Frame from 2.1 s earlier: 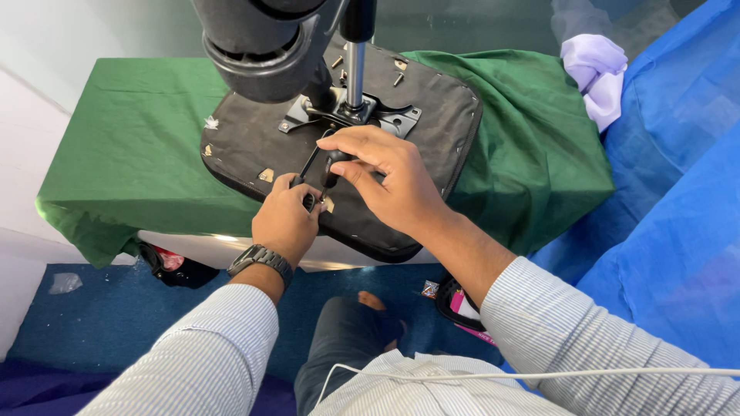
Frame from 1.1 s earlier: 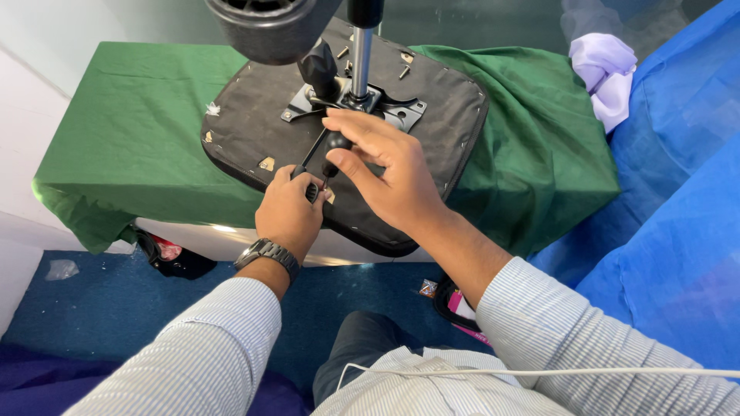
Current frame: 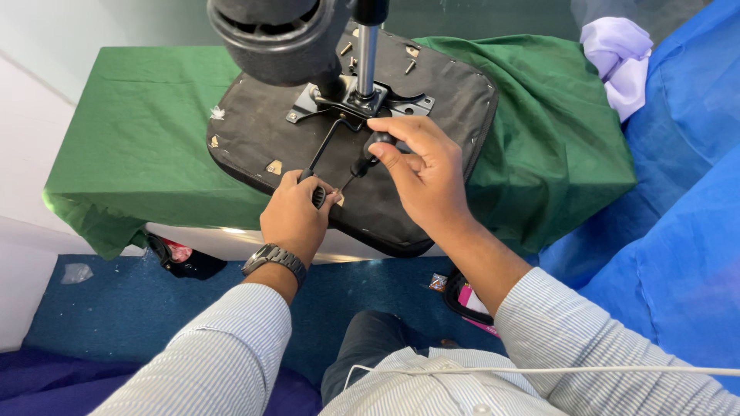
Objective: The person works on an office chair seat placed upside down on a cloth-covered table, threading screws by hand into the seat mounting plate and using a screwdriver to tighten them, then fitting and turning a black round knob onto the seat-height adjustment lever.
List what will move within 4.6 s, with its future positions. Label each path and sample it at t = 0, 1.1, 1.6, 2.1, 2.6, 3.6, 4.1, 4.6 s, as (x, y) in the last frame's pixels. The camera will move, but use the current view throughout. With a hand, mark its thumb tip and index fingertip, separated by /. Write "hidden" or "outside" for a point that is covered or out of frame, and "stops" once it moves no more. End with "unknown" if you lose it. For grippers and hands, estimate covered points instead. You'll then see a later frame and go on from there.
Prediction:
black-handled screwdriver: (363, 163) (346, 165) (346, 165) (338, 170) (344, 162) (357, 158) stops
right hand: (375, 146)/(371, 121) (347, 149)/(338, 122) (347, 150)/(341, 122) (335, 159)/(326, 131) (349, 155)/(332, 124) (357, 151)/(344, 118) (353, 151)/(340, 118) (353, 149)/(341, 112)

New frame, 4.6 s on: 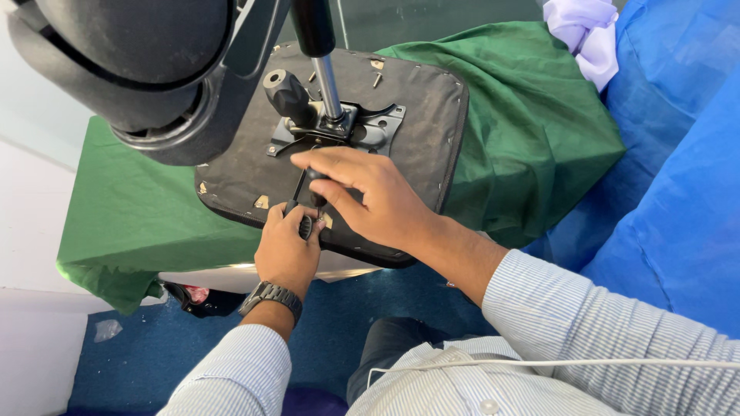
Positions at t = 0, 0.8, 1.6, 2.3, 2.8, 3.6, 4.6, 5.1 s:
right hand: (312, 185)/(292, 154) (306, 193)/(300, 164) (308, 204)/(292, 172) (308, 200)/(292, 170) (305, 208)/(290, 182) (319, 187)/(297, 155) (306, 194)/(286, 168) (303, 200)/(284, 183)

